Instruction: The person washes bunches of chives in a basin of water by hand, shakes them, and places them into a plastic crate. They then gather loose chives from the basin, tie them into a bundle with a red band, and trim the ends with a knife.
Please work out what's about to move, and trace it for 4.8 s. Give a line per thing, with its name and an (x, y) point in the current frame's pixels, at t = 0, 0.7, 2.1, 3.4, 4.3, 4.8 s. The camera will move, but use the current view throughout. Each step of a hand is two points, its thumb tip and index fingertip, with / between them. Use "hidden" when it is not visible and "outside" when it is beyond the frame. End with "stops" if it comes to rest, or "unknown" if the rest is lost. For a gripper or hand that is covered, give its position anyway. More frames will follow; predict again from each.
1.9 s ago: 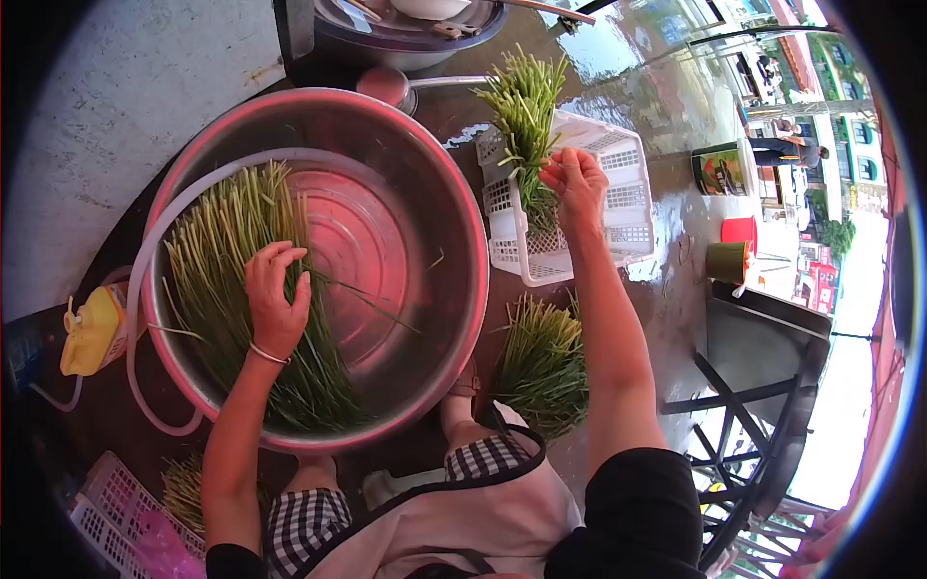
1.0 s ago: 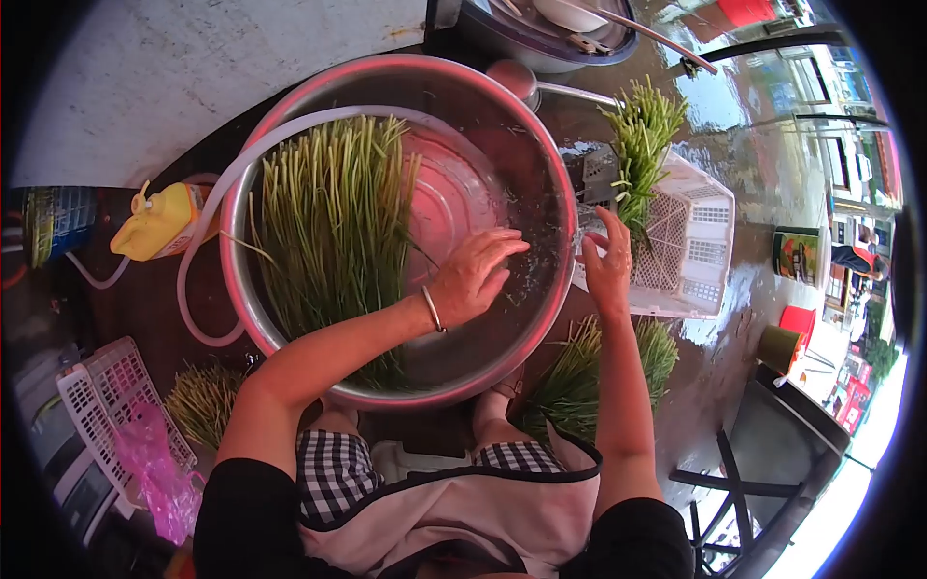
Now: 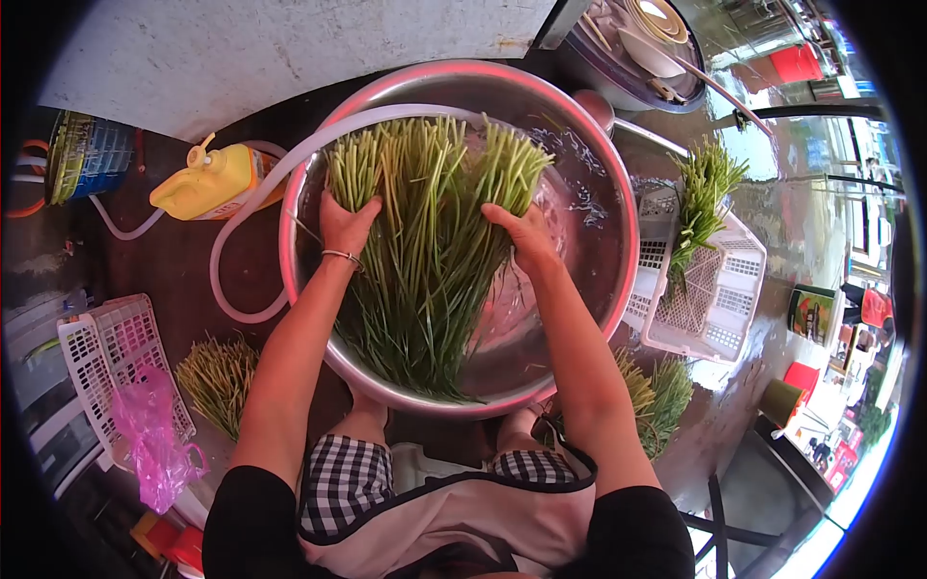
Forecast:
bunch of green chives: (442, 239) (480, 252) (497, 265) (492, 261) (491, 240) (495, 249)
left hand: (377, 197)/(349, 182) (374, 225)/(323, 193) (501, 183)/(457, 173) (477, 211)/(463, 217) (479, 220)/(485, 201) (496, 189)/(484, 174)
right hand: (487, 209)/(487, 194) (540, 239)/(528, 227) (543, 232)/(538, 221) (549, 211)/(558, 208) (521, 234)/(519, 200) (549, 192)/(539, 188)

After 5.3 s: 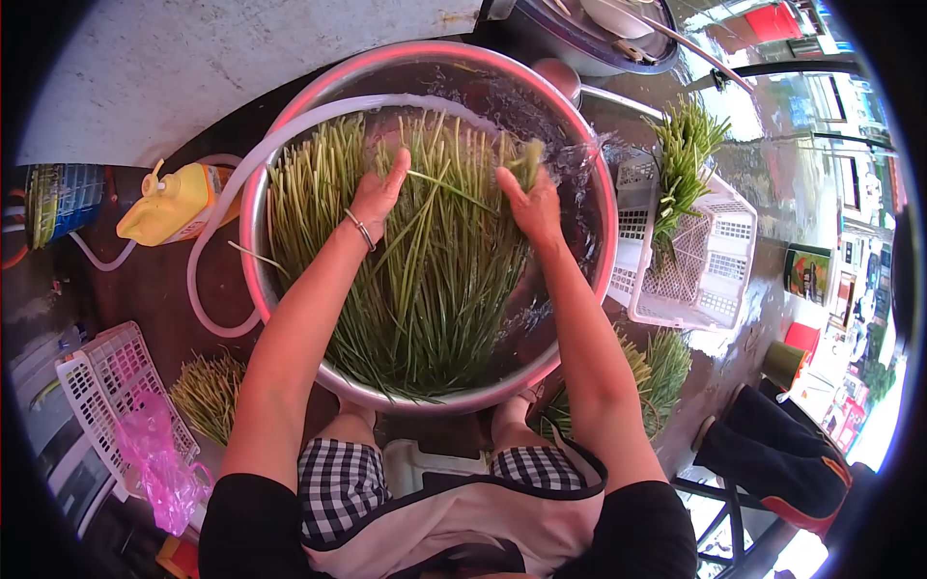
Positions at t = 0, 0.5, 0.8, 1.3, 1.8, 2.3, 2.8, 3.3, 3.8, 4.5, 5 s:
bunch of green chives: (449, 239) (450, 238) (444, 233) (456, 223) (482, 211) (530, 178) (485, 190) (501, 245) (537, 252) (505, 259) (502, 266)
left hand: (415, 158)/(401, 159) (412, 184)/(410, 162) (431, 183)/(432, 172) (449, 206)/(447, 164) (457, 194)/(463, 168) (505, 177)/(511, 127) (475, 201)/(476, 161) (482, 285)/(525, 182) (541, 297)/(533, 150) (495, 230)/(474, 211) (488, 244)/(469, 230)
right hand: (495, 178)/(514, 171) (513, 189)/(513, 166) (461, 170)/(464, 174) (461, 198)/(461, 159) (493, 194)/(495, 163) (522, 184)/(535, 143) (477, 203)/(481, 173) (470, 299)/(460, 216) (504, 294)/(505, 216) (523, 241)/(525, 213) (515, 252)/(523, 232)

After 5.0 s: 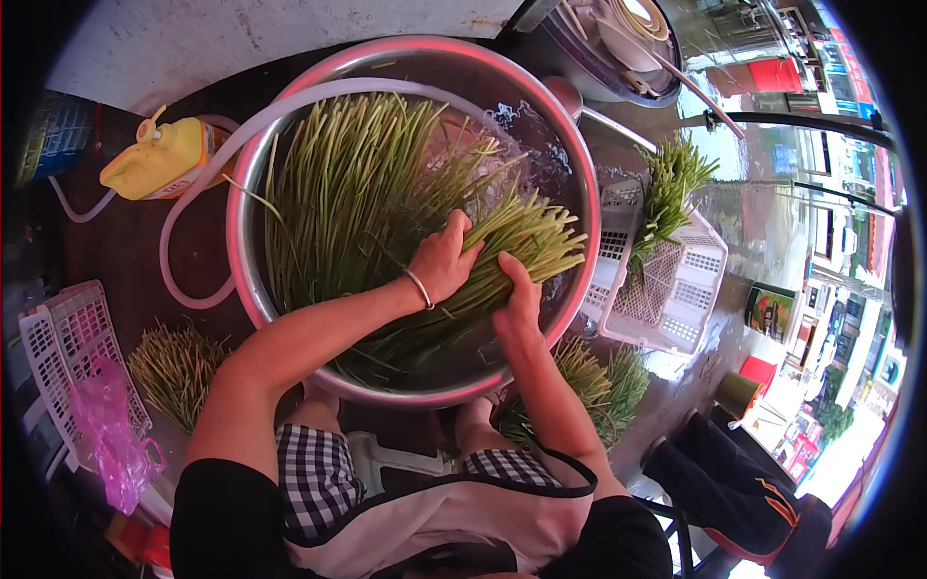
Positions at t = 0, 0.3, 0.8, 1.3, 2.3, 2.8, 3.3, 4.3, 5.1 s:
bunch of green chives: (490, 268) (518, 294) (517, 286) (500, 284) (506, 304) (520, 297) (523, 294) (729, 302) (657, 268)
left hand: (479, 245)/(463, 228) (496, 293)/(498, 280) (487, 299)/(506, 281) (492, 269)/(488, 242) (499, 236)/(506, 210) (510, 271)/(524, 257) (501, 283)/(476, 243) (432, 210)/(427, 185) (453, 251)/(451, 197)
right hand: (505, 256)/(513, 238) (533, 306)/(515, 258) (525, 295)/(514, 256) (513, 290)/(502, 252) (535, 295)/(530, 261) (536, 292)/(531, 238) (549, 286)/(544, 251) (712, 297)/(731, 284) (630, 312)/(684, 284)

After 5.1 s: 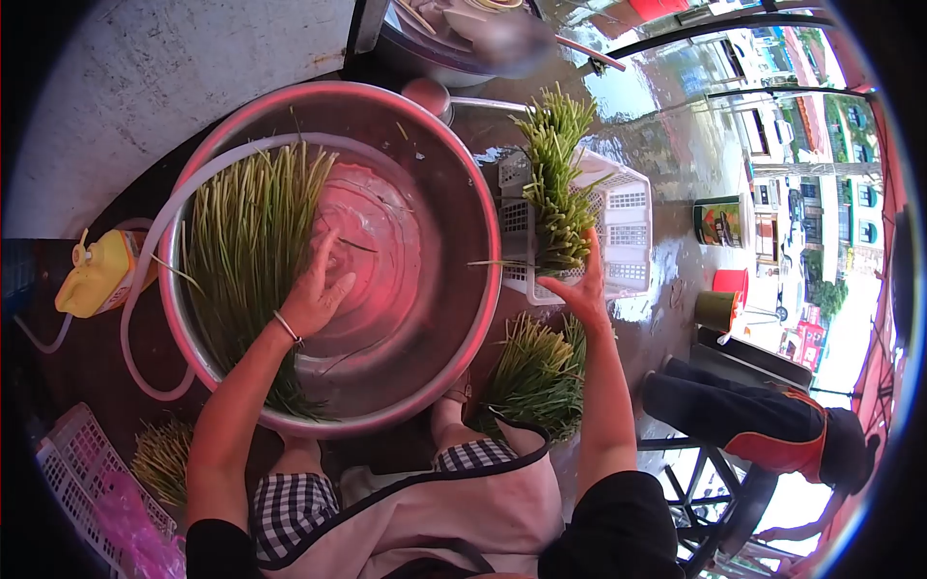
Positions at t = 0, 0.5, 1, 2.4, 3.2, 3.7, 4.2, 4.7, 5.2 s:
bunch of green chives: (253, 261) (253, 261) (253, 261) (268, 266) (350, 255) (333, 265) (338, 283) (341, 290) (349, 284)
left hand: (349, 276)/(334, 229) (232, 243)/(208, 203) (252, 252)/(235, 213) (244, 232)/(237, 222) (252, 252)/(207, 220) (317, 233)/(310, 217) (308, 247)/(297, 226) (293, 242)/(294, 238) (325, 258)/(323, 240)
right hand: (546, 274)/(593, 228) (388, 306)/(381, 288) (580, 299)/(572, 286) (277, 230)/(281, 210) (398, 229)/(398, 214) (347, 249)/(352, 227) (372, 245)/(386, 216) (387, 246)/(387, 246) (376, 245)/(377, 238)

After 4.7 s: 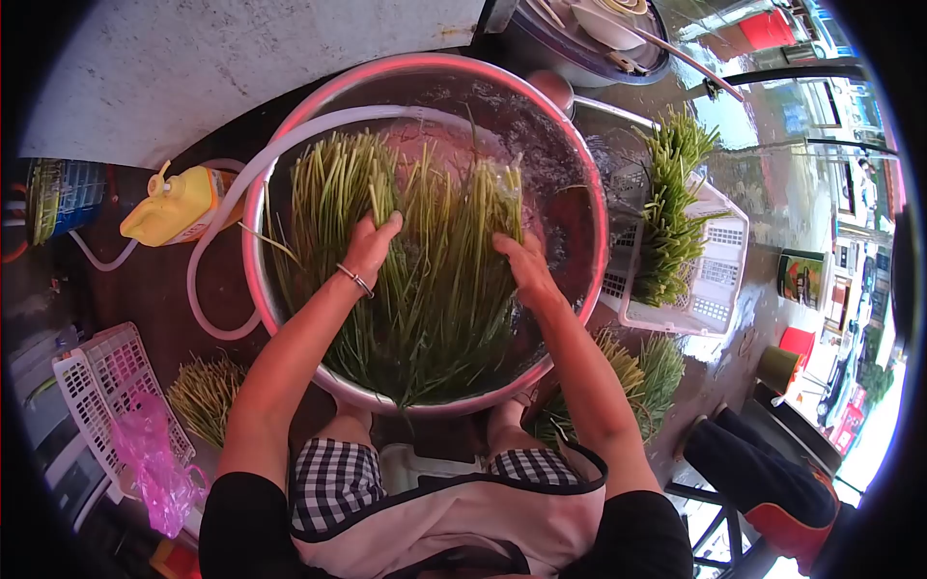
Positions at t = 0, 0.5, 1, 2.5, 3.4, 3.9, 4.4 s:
bunch of green chives: (446, 272) (456, 268) (461, 267) (490, 277) (489, 268) stops
left hand: (398, 212)/(399, 207) (430, 234)/(430, 215) (434, 236)/(423, 213) (426, 235)/(408, 194) (481, 213)/(470, 221) (468, 214)/(469, 214) (440, 198)/(441, 198)
right hand: (498, 236)/(496, 236) (486, 232)/(486, 224) (479, 240)/(490, 220) (493, 262)/(488, 247) (484, 271)/(474, 258) (475, 264)/(475, 245) (488, 255)/(490, 243)

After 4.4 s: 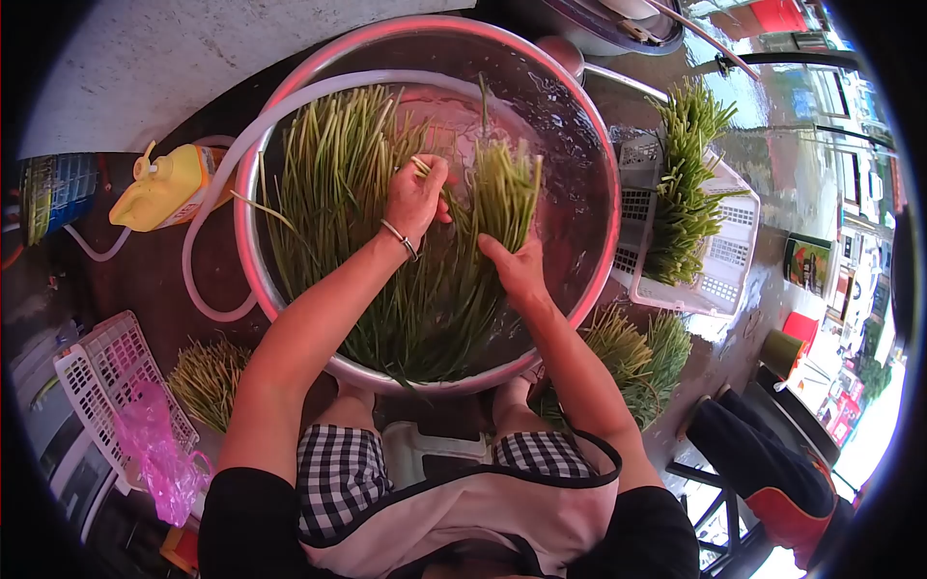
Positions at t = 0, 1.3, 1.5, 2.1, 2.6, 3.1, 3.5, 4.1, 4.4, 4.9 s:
bunch of green chives: (492, 239) (505, 257) (486, 251) (502, 233) (479, 207) (495, 188) (510, 178) (556, 228) (574, 259) (505, 221)
left hand: (445, 166)/(446, 166) (421, 201)/(426, 182) (434, 205)/(435, 177) (467, 265)/(486, 198) (457, 201)/(463, 181) (472, 190)/(481, 147) (493, 200)/(503, 152) (511, 253)/(527, 187) (546, 325)/(582, 244) (420, 231)/(418, 182)
right hand: (496, 226)/(498, 214) (527, 233)/(517, 203) (513, 234)/(507, 213) (515, 260)/(511, 197) (491, 209)/(484, 186) (503, 194)/(501, 163) (495, 222)/(496, 163) (506, 244)/(519, 206) (524, 259)/(557, 202) (496, 223)/(505, 197)

